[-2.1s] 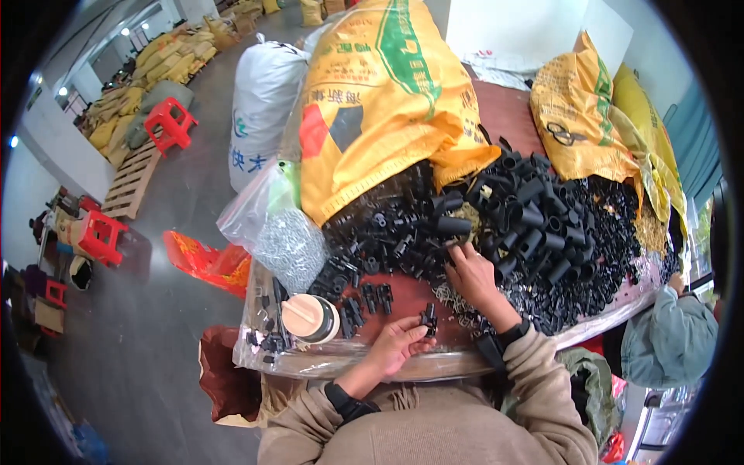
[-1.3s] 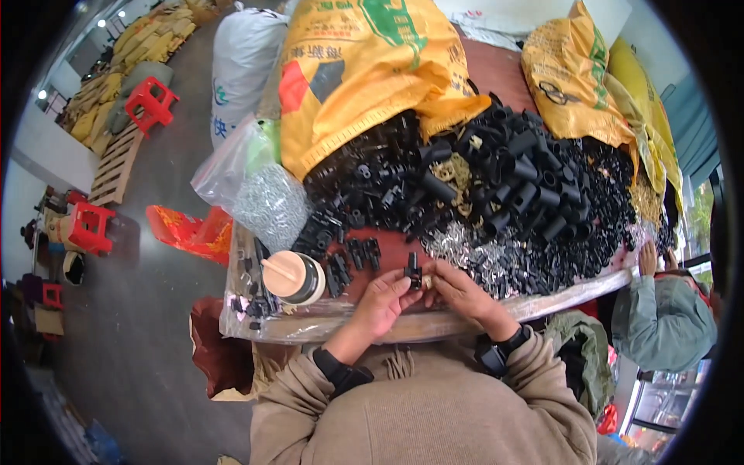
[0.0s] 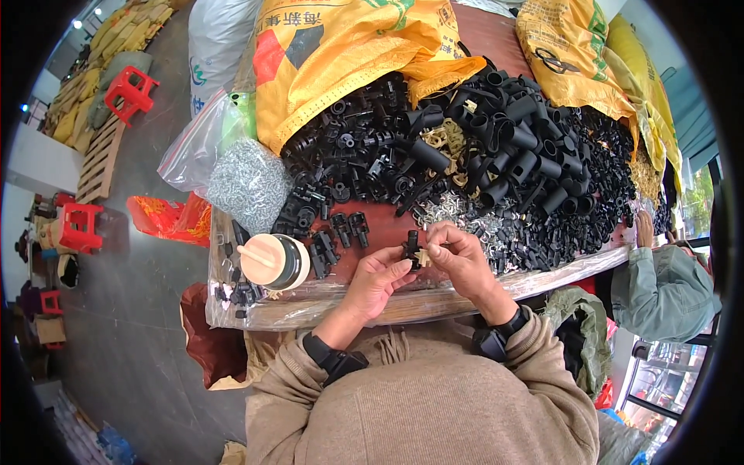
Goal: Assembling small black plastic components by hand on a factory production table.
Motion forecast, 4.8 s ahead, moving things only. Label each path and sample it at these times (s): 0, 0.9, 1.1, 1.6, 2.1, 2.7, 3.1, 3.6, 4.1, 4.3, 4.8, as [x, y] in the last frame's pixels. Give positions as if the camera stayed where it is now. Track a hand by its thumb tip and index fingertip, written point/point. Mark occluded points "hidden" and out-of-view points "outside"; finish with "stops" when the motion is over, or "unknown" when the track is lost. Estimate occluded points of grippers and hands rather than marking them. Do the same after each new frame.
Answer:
black plastic core piece: [412, 249] [413, 249] [416, 249] [418, 246] [421, 245] [425, 266] [428, 276] [428, 286] [417, 273] stops
beige plastic clip: [422, 257] [414, 258] [415, 260] [416, 255] [415, 254] [416, 272] [418, 281] [416, 292] [414, 274] [416, 276] [420, 269]
black cylindrical plastic sleeve: hidden hidden hidden hidden hidden hidden hidden [556, 192] [449, 276] stops
left hand: [407, 262]/[413, 250] [407, 254]/[418, 252] [405, 254]/[417, 250] [408, 257]/[418, 247] [407, 258]/[418, 250] [413, 270]/[424, 272] [417, 283]/[428, 276] [415, 289]/[426, 275] [419, 277]/[425, 266] [420, 278]/[424, 268] [424, 272]/[427, 261]
right hand: [433, 247]/[433, 254] [488, 234]/[489, 228] [491, 229]/[490, 224] [432, 264]/[429, 251] [422, 263]/[426, 246] [464, 252]/[465, 237] [521, 215]/[520, 187] [549, 209]/[557, 182] [457, 255]/[441, 261] [451, 253]/[438, 265] [456, 243]/[434, 264]

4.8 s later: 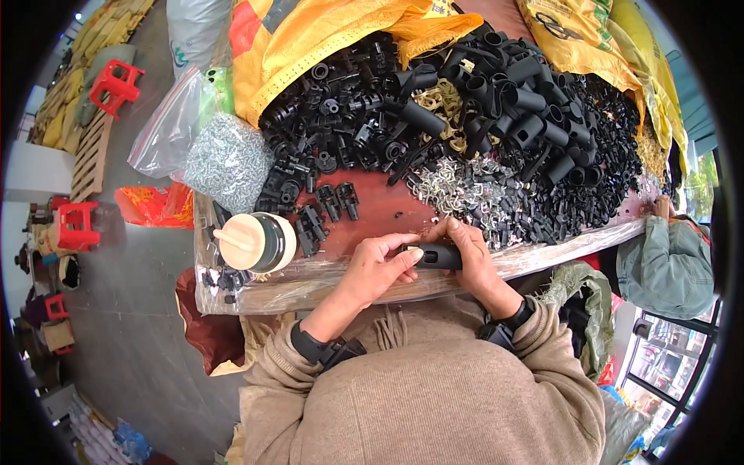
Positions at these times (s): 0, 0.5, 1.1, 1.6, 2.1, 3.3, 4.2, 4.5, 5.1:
black plastic core piece: [410, 252] [416, 259] [415, 273] [407, 276] [427, 264] [440, 282] hidden hidden hidden
black cylindrical plastic sleeve: [439, 257] [443, 271] [450, 283] [443, 282] [462, 270] [471, 288] [469, 297] [583, 296] hidden
black plastic core piece: [348, 200] [348, 200] [348, 200] [348, 200] [348, 200] [348, 200] [348, 200] [348, 200] [365, 217]
left hand: [417, 253]/[421, 240] [417, 246]/[414, 226] [388, 213]/[403, 210] [391, 199]/[420, 203] [403, 191]/[429, 199] [420, 201]/[441, 205] [436, 223]/[454, 221] [387, 239]/[374, 209] [384, 231]/[389, 201]
right hand: [453, 220]/[429, 243] [450, 311]/[410, 234] [464, 315]/[405, 239] [458, 306]/[397, 244] [473, 294]/[415, 239] [475, 317]/[431, 265] [477, 315]/[445, 276] [594, 310]/[569, 285] [529, 256]/[530, 249]

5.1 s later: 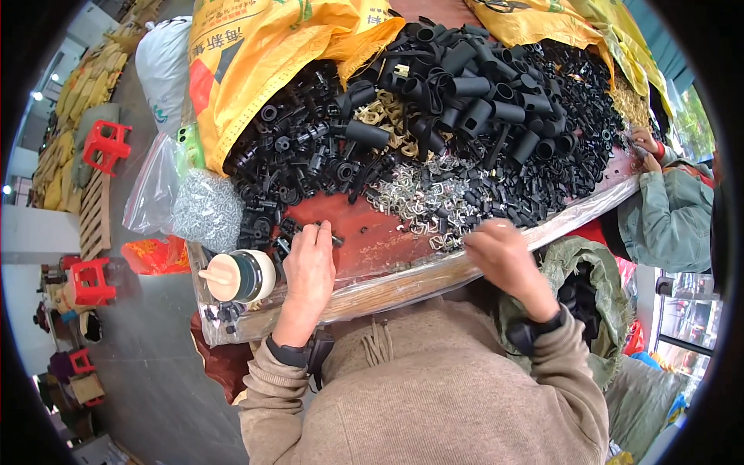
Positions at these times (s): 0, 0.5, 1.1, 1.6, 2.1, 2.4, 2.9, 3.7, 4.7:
black plastic core piece: [330, 238] [340, 233] [400, 266] [403, 255] [399, 254] [390, 248] [391, 252] [393, 254] [433, 217]
left hand: [328, 252]/[326, 224] [332, 245]/[315, 224] [364, 297]/[383, 274] [384, 290]/[400, 273] [377, 274]/[388, 260] [366, 250]/[382, 245] [367, 251]/[384, 246] [374, 251]/[388, 245] [497, 211]/[498, 206]
right hand: [477, 250]/[475, 243] [410, 244]/[413, 240] [384, 317]/[383, 316] [398, 304]/[398, 299] [399, 279]/[399, 274] [439, 230]/[440, 221] [422, 244]/[419, 232] [430, 227]/[426, 207] [533, 190]/[533, 188]

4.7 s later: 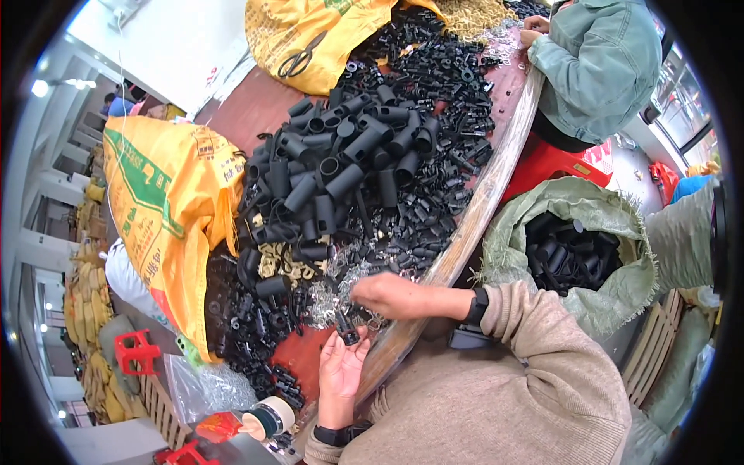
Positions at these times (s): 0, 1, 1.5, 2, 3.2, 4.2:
black plastic core piece: [346, 329] [369, 247] [376, 235] [386, 234] [390, 230] [378, 248]
black plastic core piece: hidden hidden hidden hidden [451, 189] [433, 200]
left hand: [339, 339]/[347, 327] [359, 252]/[373, 245] [366, 237]/[380, 233] [378, 237]/[388, 234] [378, 234]/[387, 228] [368, 254]/[377, 244]
right hand: [358, 300]/[360, 294] [438, 128]/[432, 112] [444, 120]/[436, 100] [477, 129]/[467, 87] [450, 166]/[446, 152] [429, 181]/[426, 174]

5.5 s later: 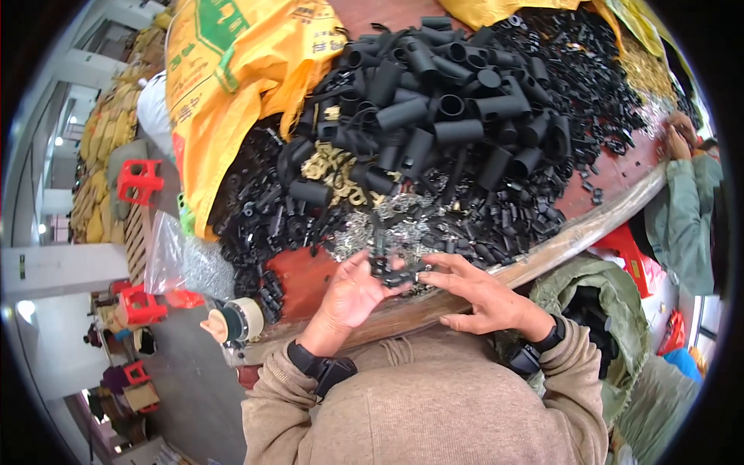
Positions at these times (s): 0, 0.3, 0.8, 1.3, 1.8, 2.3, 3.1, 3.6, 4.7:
black plastic core piece: [379, 258] [275, 245] [298, 265] [341, 313] [331, 324] [318, 329] [325, 318] [330, 319] [309, 322]
black plastic core piece: [403, 276] [382, 271] [346, 264] [313, 257] stops
left hand: [361, 263]/[383, 246] [261, 258]/[272, 243] [288, 279]/[295, 265] [324, 328]/[346, 310] [316, 335]/[335, 309] [299, 338]/[324, 318] [313, 325]/[330, 312] [319, 324]/[335, 315] [298, 333]/[318, 318]
right hand: [446, 315]/[427, 277] [468, 303]/[451, 270] [529, 244]/[528, 233] [380, 326]/[374, 310] [346, 344]/[342, 325] [335, 336]/[330, 329] [337, 324]/[344, 324] [330, 327]/[336, 327] [331, 330]/[336, 333]

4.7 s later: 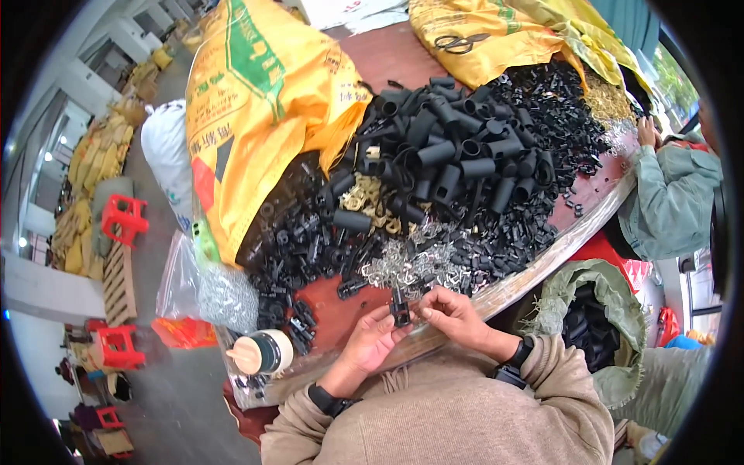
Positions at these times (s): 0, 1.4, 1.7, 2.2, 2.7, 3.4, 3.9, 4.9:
black plastic core piece: [400, 308] [533, 249] [531, 243] [504, 249] [492, 272] [501, 269] [516, 267] [496, 273]
left hand: [391, 319]/[405, 304] [524, 258]/[522, 253] [521, 249]/[519, 247] [500, 254]/[499, 253] [485, 278]/[488, 276] [493, 284]/[497, 280] [509, 278]/[510, 274] [492, 278]/[495, 275]
right hand: [423, 310]/[425, 314] [545, 258]/[550, 252] [543, 253]/[548, 246] [514, 262]/[518, 256] [502, 278]/[504, 275] [508, 286]/[514, 278] [528, 276]/[531, 272] [546, 223]/[551, 211]

